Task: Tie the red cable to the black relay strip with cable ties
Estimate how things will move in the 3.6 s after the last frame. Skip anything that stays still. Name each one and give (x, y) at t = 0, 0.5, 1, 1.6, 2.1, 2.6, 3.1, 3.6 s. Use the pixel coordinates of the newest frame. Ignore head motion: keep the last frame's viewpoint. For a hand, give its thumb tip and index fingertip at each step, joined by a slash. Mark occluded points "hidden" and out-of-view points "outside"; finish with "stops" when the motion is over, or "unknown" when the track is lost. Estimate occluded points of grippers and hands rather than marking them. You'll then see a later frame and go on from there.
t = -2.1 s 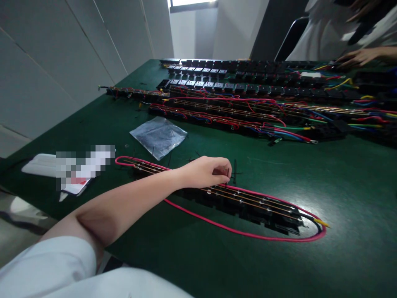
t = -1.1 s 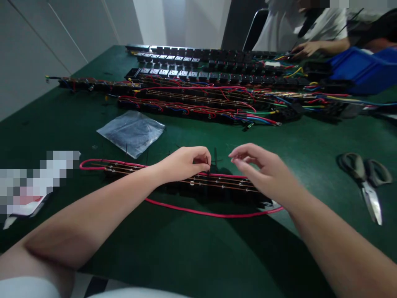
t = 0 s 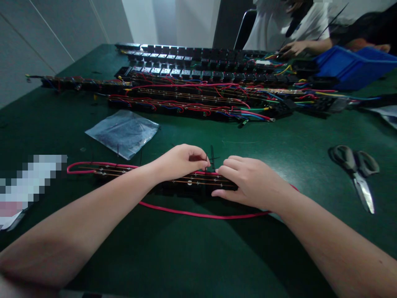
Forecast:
left hand: (210, 164)/(208, 168) (207, 163)/(209, 163) (208, 164)/(205, 167) (209, 164)/(207, 166) (209, 166)/(208, 167) (208, 165)/(207, 167) (209, 163)/(207, 163) (208, 161)/(206, 158)
right hand: (215, 191)/(221, 179) (215, 173)/(211, 174) (214, 173)/(212, 178) (224, 163)/(214, 168) (221, 166)/(212, 170) stops

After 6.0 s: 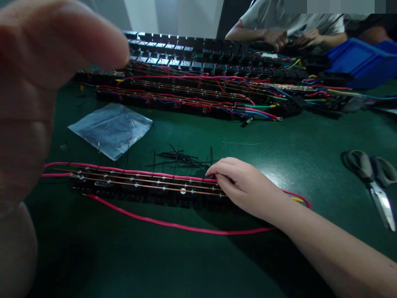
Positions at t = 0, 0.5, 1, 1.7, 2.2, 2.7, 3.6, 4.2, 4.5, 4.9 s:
black cable tie: (202, 171) (202, 169) (203, 167) (204, 164) (202, 166) (205, 161) (209, 165) (209, 165) stops
right hand: (219, 173)/(208, 179) (218, 174)/(208, 179) (219, 175)/(207, 179) (226, 168)/(214, 172) (224, 169)/(212, 174) (220, 169)/(212, 171) (219, 167)/(211, 158) (216, 167)/(214, 170) (216, 168)/(212, 172) (216, 168)/(212, 175)

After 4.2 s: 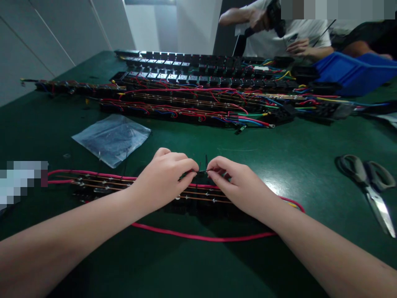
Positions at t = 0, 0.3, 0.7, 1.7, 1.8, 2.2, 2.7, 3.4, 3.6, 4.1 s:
left hand: (195, 172)/(196, 173) (194, 173)/(196, 174) (194, 172)/(197, 174) (193, 175)/(199, 178) (195, 176)/(199, 179) (197, 176)/(197, 178) (199, 178)/(192, 179) (206, 205)/(204, 185) stops

